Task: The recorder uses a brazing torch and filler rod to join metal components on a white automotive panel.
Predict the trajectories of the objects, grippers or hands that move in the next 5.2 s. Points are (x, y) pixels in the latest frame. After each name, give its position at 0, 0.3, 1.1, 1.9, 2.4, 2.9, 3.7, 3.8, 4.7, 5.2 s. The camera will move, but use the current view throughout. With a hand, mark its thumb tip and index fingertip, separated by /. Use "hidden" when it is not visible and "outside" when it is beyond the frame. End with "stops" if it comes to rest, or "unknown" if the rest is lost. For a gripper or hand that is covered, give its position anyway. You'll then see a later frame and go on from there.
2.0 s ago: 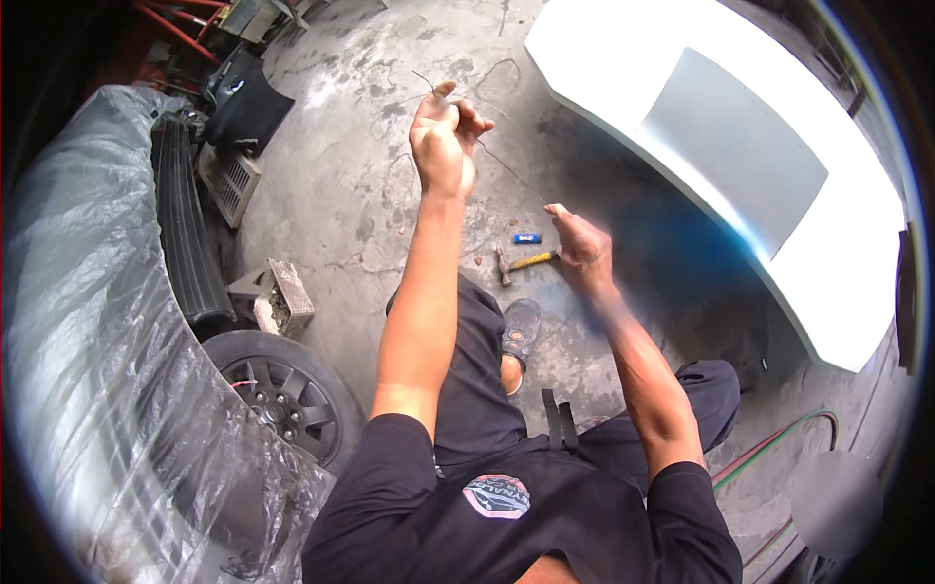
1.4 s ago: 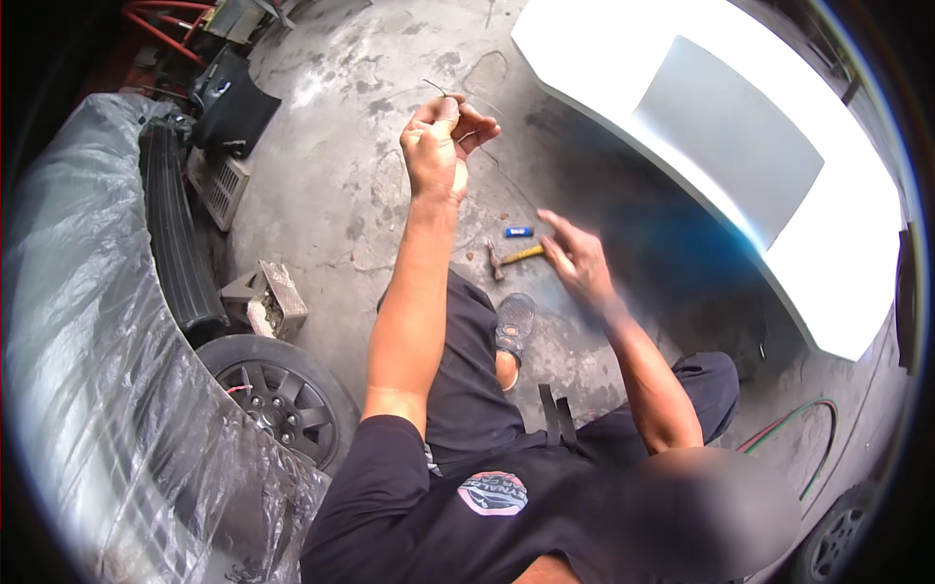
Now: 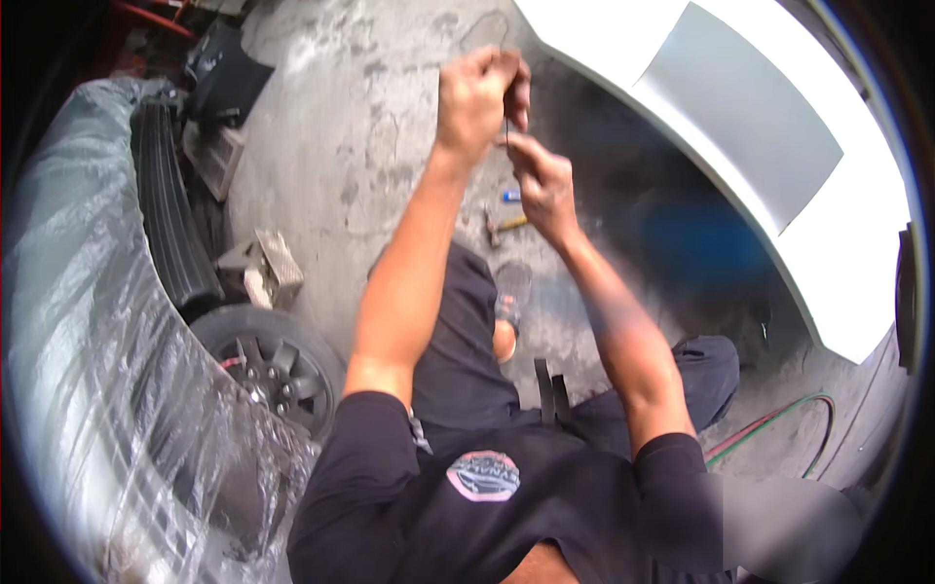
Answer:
thin metal filler wire: (507, 128) hidden hidden (497, 141) (495, 116) (513, 130) (495, 138) (494, 141) (496, 161) (519, 87)
left hand: (509, 50)/(522, 74) (571, 75)/(577, 70) (509, 44)/(522, 59) (491, 46)/(503, 57) (457, 48)/(474, 49) (477, 74)/(490, 92) (462, 69)/(475, 62) (465, 69)/(477, 62) (426, 70)/(411, 47) (503, 65)/(517, 44)
right hand: (516, 158)/(502, 139) (522, 156)/(525, 151) (524, 156)/(520, 147) (505, 165)/(499, 149) (527, 145)/(521, 137) (529, 158)/(525, 138) (511, 179)/(501, 148) (512, 179)/(503, 150) (543, 159)/(535, 143) (538, 137)/(532, 117)

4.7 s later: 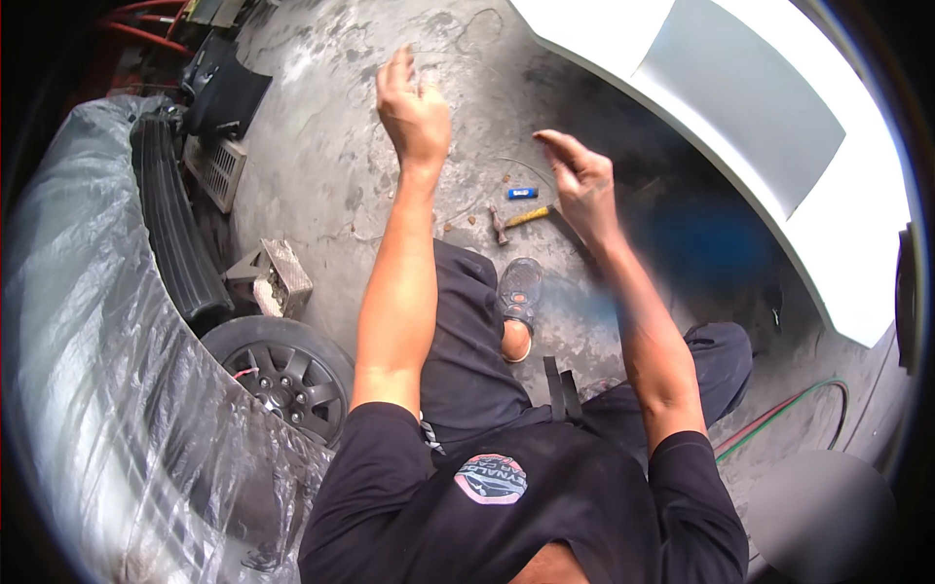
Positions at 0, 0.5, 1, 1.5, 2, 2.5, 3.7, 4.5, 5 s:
thin metal filler wire: (504, 158) (524, 83) (524, 83) (475, 119) (444, 123) (434, 115) (420, 93) (328, 23) hidden
left hand: (430, 71)/(414, 48) (506, 62)/(519, 41) (483, 62)/(500, 64) (399, 58)/(408, 58) (356, 79)/(358, 81) (362, 75)/(377, 74) (366, 66)/(369, 61) (238, 60)/(237, 53) (338, 2)/(347, 1)
right hand: (550, 154)/(541, 139) (545, 131)/(538, 113) (550, 126)/(538, 109) (504, 164)/(503, 176) (488, 154)/(495, 161) (463, 143)/(447, 111) (488, 139)/(464, 119) (432, 30)/(430, 23) (555, 7)/outside

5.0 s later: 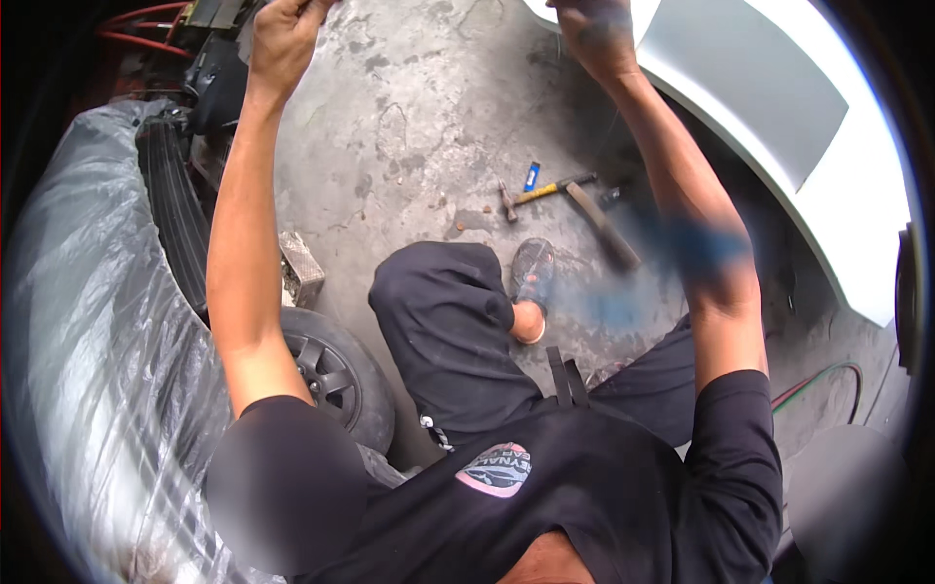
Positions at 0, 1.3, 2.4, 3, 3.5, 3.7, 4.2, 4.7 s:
thin metal filler wire: hidden (602, 60) (561, 80) (553, 74) (558, 66) (566, 62) (565, 54) (536, 57)
left hand: outside (525, 23)/outside (476, 40)/(492, 35) (538, 93)/(536, 108) (502, 57)/(523, 75) (538, 100)/(540, 94) (508, 59)/(522, 68) (437, 32)/(458, 34)
right hand: outside (665, 114)/(656, 95) (597, 132)/(584, 110) (598, 88)/(585, 78) (616, 86)/(600, 68) (636, 89)/(610, 62) (628, 109)/(606, 82) (587, 126)/(568, 96)

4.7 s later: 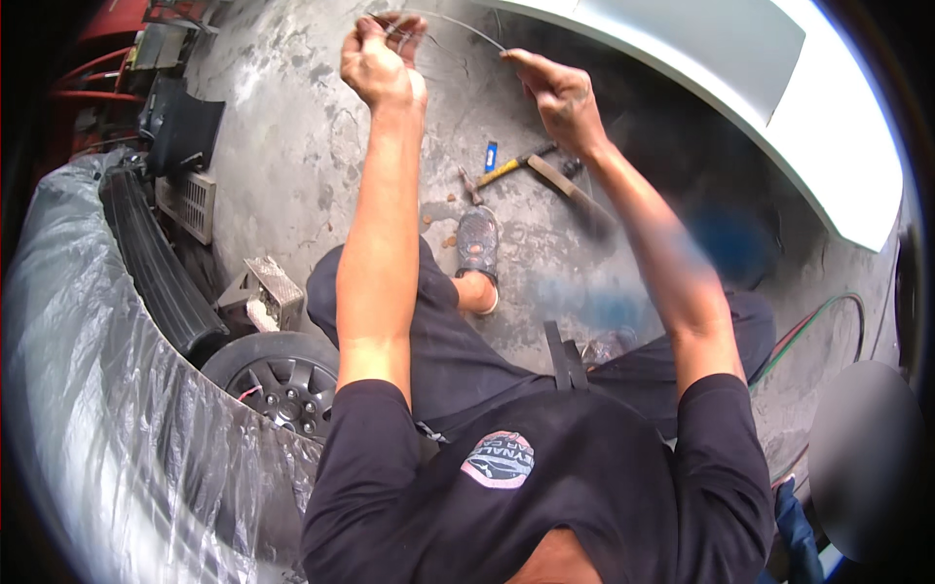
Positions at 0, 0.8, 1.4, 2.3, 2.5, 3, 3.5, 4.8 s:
thin metal filler wire: (460, 23) (457, 76) (438, 17) (542, 77) (560, 100) (590, 107) (520, 49) (533, 37)
left hand: (353, 19)/(375, 17) (410, 43)/(412, 26) (387, 6)/outside (527, 90)/(519, 112) (530, 108)/(507, 137) (535, 116)/(531, 142) (434, 93)/(431, 101) (494, 132)/(484, 102)
right hand: (528, 85)/(502, 57) (543, 74)/(514, 64) (510, 119)/(508, 113) (568, 85)/(556, 77) (617, 122)/(587, 102) (589, 130)/(580, 98) (746, 176)/(762, 142) (758, 428)/(757, 416)

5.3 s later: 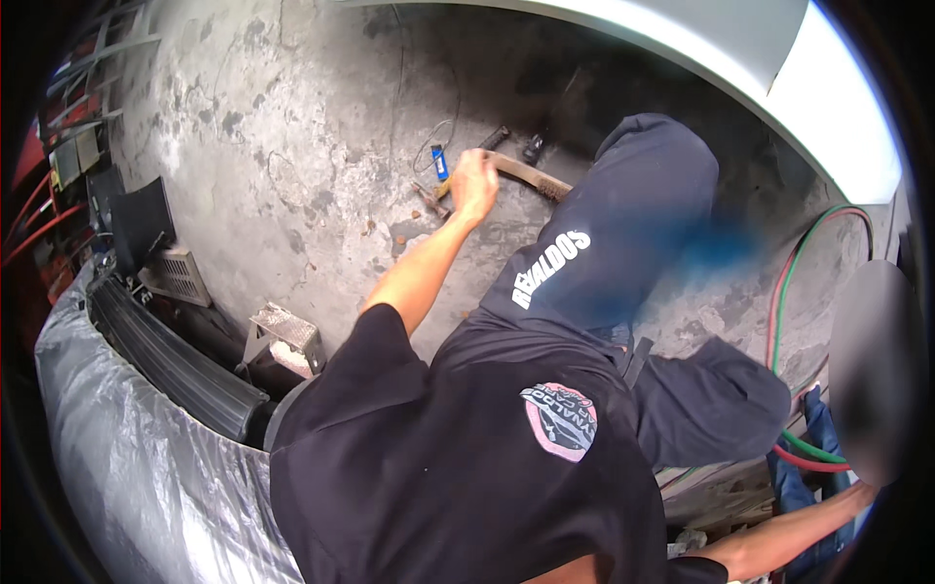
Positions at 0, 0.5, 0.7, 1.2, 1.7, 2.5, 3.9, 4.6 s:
brass brazing torch with hoses: (845, 301) hidden hidden (663, 131) (582, 175) (576, 154) (482, 126) (499, 183)
wooden-handled wire brush: (526, 174) (526, 174) (538, 177) (464, 151) (390, 85) (392, 84) (367, 152) (340, 167)
left hand: (488, 165)/(482, 156) (439, 158)/(426, 145) (497, 170)/(500, 151) (483, 203)/(474, 184) (434, 107)/(434, 91) (437, 113)/(441, 98) (415, 162)/(417, 150) (396, 163)/(397, 152)

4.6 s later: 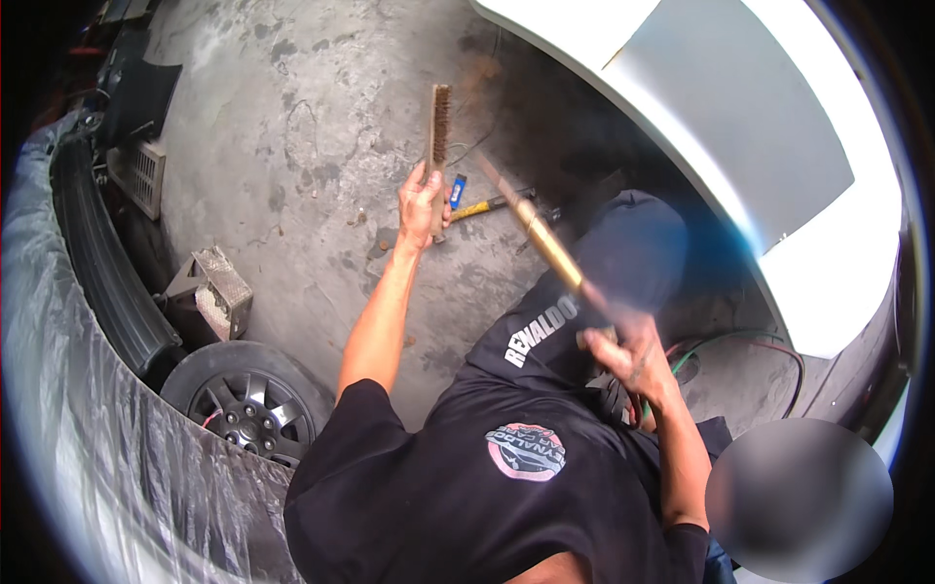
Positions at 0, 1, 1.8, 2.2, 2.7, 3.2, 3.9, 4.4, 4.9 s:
brass brazing torch with hoses: (544, 238) (531, 210) (614, 228) (606, 225) (636, 239) (633, 242) (622, 235) (613, 221) (611, 223)
wooden-handled wire brush: (438, 152) (443, 166) (500, 167) stops
blue lighter: (457, 191) (457, 191) (459, 182) (555, 254) (494, 110) (508, 113) (543, 183) (530, 210) (514, 241)
left hand: (440, 172)/(442, 162) (450, 181)/(450, 171) (463, 188)/(452, 179) (567, 259)/(563, 253) (478, 106)/(504, 92) (489, 98)/(527, 109) (538, 161)/(558, 169) (542, 212)/(539, 214) (524, 245)/(515, 236)
right hand: (590, 337)/(590, 284) (578, 317)/(574, 265) (634, 351)/(646, 274) (620, 333)/(633, 269) (664, 376)/(668, 291) (666, 380)/(668, 295) (655, 368)/(658, 288) (668, 349)/(651, 284) (671, 340)/(648, 283)

